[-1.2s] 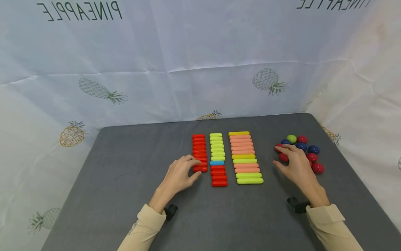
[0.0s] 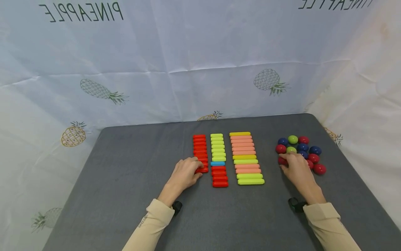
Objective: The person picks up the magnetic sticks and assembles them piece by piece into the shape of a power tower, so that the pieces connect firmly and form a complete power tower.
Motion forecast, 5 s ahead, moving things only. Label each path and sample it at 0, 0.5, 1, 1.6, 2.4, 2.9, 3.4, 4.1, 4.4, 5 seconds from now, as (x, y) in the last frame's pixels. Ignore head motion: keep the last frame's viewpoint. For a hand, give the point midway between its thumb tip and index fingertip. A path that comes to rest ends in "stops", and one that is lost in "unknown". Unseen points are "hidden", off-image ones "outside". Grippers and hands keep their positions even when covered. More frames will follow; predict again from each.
short red magnetic stick: (202, 171) (201, 174) (213, 185) (218, 191) (213, 213) (210, 209) (209, 202) (211, 197) (213, 196) (215, 199)
red magnetic ball: (283, 160) (273, 164) (241, 178) (231, 183) (220, 195) (202, 193) (196, 195) (196, 200) (198, 200) (200, 202)
dark blue magnetic ball: (296, 162) (296, 162) (296, 162) (296, 162) (296, 162) (295, 163) (295, 164) (283, 170) (251, 188) (229, 196)
left hand: (202, 173) (202, 178) (216, 189) (222, 194) (224, 200) (204, 196) (200, 197) (200, 203) (201, 203) (204, 205)
right hand: (283, 162) (272, 165) (242, 177) (231, 182) (226, 187) (278, 164) (295, 165) (281, 172) (250, 190) (227, 199)

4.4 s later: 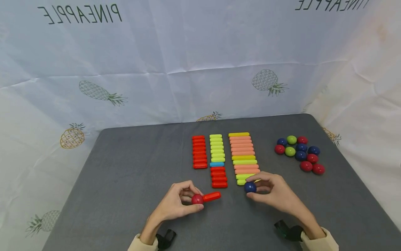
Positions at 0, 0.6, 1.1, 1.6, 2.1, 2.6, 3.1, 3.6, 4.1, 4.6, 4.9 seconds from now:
short red magnetic stick: (212, 197) (214, 199) (203, 205) (193, 198) (195, 201) (198, 206) (198, 206) (199, 206) (199, 210) stops
red magnetic ball: (197, 200) (200, 202) (191, 218) (192, 215) (200, 214) (207, 219) (208, 218) (209, 217) stops
dark blue magnetic ball: (250, 188) (228, 195) (214, 195) (193, 181) (188, 186) (188, 195) (189, 195) (189, 194) (186, 199) stops
short red magnetic stick: (200, 166) (200, 166) (200, 166) (200, 166) (198, 166) (199, 172) (199, 181) (199, 190) (196, 193) stops
left hand: (201, 204) (203, 206) (211, 202) (197, 185) (193, 188) (192, 199) (193, 199) (193, 199) (198, 200) stops
right hand: (249, 190) (226, 199) (213, 189) (210, 171) (199, 169) (197, 173) (198, 185) (198, 194) (194, 195) stops

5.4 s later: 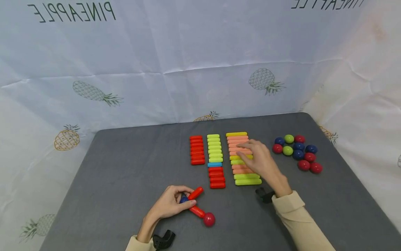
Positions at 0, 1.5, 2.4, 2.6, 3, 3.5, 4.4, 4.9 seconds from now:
dark blue magnetic ball: (184, 201) (183, 201) (183, 201) (183, 200) (183, 200) (182, 211) (179, 213) (179, 214)
short red magnetic stick: (196, 193) (195, 194) (195, 193) (195, 193) (195, 193) (191, 195) (187, 196) (187, 196)
red magnetic ball: (278, 149) (270, 151) (211, 177) (207, 183) (204, 184) (198, 184) (193, 184) (193, 185)
left hand: (196, 201) (195, 201) (194, 201) (194, 201) (194, 201) (195, 195) (192, 192) (193, 193)
right hand: (238, 153) (267, 152) (208, 179) (204, 185) (201, 186) (195, 186) (195, 167) (195, 171)

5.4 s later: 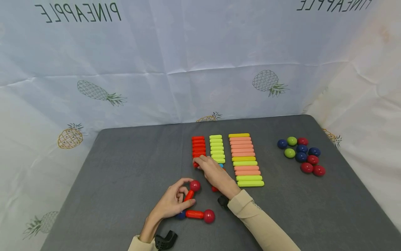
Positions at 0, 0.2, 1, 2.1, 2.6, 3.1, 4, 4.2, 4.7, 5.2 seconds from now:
short red magnetic stick: (195, 215) (195, 215) (195, 214) (196, 216) (195, 217) (195, 217) (193, 201) (193, 200) (194, 196) (194, 194)
red magnetic ball: (209, 216) (209, 216) (210, 215) (210, 218) (210, 218) (210, 218) (206, 201) (206, 198) (207, 196) (207, 195)
dark blue magnetic ball: (181, 215) (181, 215) (182, 214) (182, 216) (181, 218) (181, 218) (179, 203) (180, 204) (180, 194) (181, 194)
short red magnetic stick: (189, 197) (189, 197) (189, 196) (191, 199) (190, 200) (189, 201) (186, 191) (186, 187) (188, 184) (188, 183)
red magnetic ball: (195, 186) (195, 186) (194, 185) (198, 188) (197, 190) (196, 190) (191, 178) (191, 176) (193, 173) (194, 172)
short red magnetic stick: (197, 164) (196, 162) (204, 194) (204, 202) (203, 203) (202, 203) (199, 189) (198, 187) (200, 185) (200, 183)
short red magnetic stick: (199, 158) (199, 158) (199, 158) (199, 158) (199, 158) (198, 159) (192, 155) (191, 155) (190, 167) (192, 167)
left hand: (195, 194) (195, 194) (195, 193) (197, 196) (196, 196) (196, 195) (191, 181) (189, 182) (191, 190) (191, 190)
right hand: (195, 167) (194, 165) (199, 195) (198, 196) (199, 192) (196, 162) (189, 157) (188, 158) (187, 171) (189, 171)

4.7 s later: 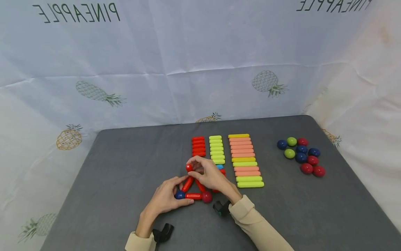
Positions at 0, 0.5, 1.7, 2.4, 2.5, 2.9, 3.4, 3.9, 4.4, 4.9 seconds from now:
red magnetic ball: (207, 197) (207, 196) (206, 196) (207, 196) (207, 196) (206, 195) (206, 193) (206, 193) (202, 195) (196, 184)
dark blue magnetic ball: (180, 195) (180, 195) (180, 195) (179, 196) (180, 196) (179, 196) (179, 196) (179, 196) (177, 207) (182, 210)
short red magnetic stick: (187, 185) (188, 184) (187, 184) (187, 184) (187, 184) (186, 184) (186, 184) (186, 184) (181, 192) (177, 196)
red magnetic ball: (192, 174) (193, 173) (193, 173) (193, 174) (193, 174) (192, 174) (192, 173) (191, 174) (183, 179) (172, 185)
short red magnetic stick: (200, 185) (200, 184) (199, 183) (199, 183) (199, 183) (199, 183) (198, 182) (198, 183) (192, 187) (184, 185)
short red magnetic stick: (189, 168) (192, 168) (192, 168) (191, 168) (191, 168) (191, 168) (190, 168) (190, 169) (180, 175) (169, 181)
short red magnetic stick: (199, 154) (199, 154) (196, 160) (198, 155) (199, 157) (203, 172) (204, 189) (206, 190) (202, 191) (196, 179)
left hand: (191, 191) (191, 191) (191, 191) (191, 191) (191, 191) (191, 191) (190, 191) (189, 192) (177, 183) (175, 190)
right hand: (187, 172) (189, 171) (195, 160) (195, 158) (196, 161) (199, 176) (201, 196) (201, 198) (198, 200) (193, 185)

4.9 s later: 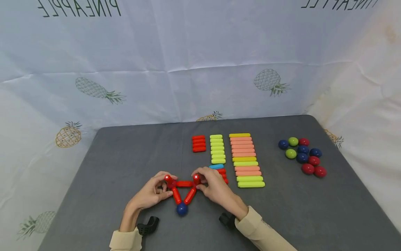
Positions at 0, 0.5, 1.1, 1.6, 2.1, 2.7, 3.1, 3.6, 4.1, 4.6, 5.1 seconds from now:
short red magnetic stick: (190, 196) (194, 180) stops
red magnetic ball: (197, 183) (188, 169) stops
dark blue magnetic ball: (182, 209) (199, 191) stops
short red magnetic stick: (177, 195) (181, 180) stops
short red magnetic stick: (184, 184) (186, 191) stops
short red magnetic stick: (169, 180) (169, 187) stops
short red magnetic stick: (197, 178) (186, 163) stops
short red magnetic stick: (199, 149) (198, 150) (198, 157) (198, 146) (197, 174) (198, 186) stops
red magnetic ball: (320, 172) (320, 172) (320, 172) (320, 172) (320, 172) (320, 172) (320, 172) (320, 172) (320, 171) (320, 171) (324, 180)
short red magnetic stick: (219, 189) (219, 189) (220, 196) (225, 203) stops
right hand: (194, 184) (199, 154) (198, 159) (193, 151) (194, 180) (196, 192) (197, 191) (216, 178) (293, 159) (323, 174) (326, 180)

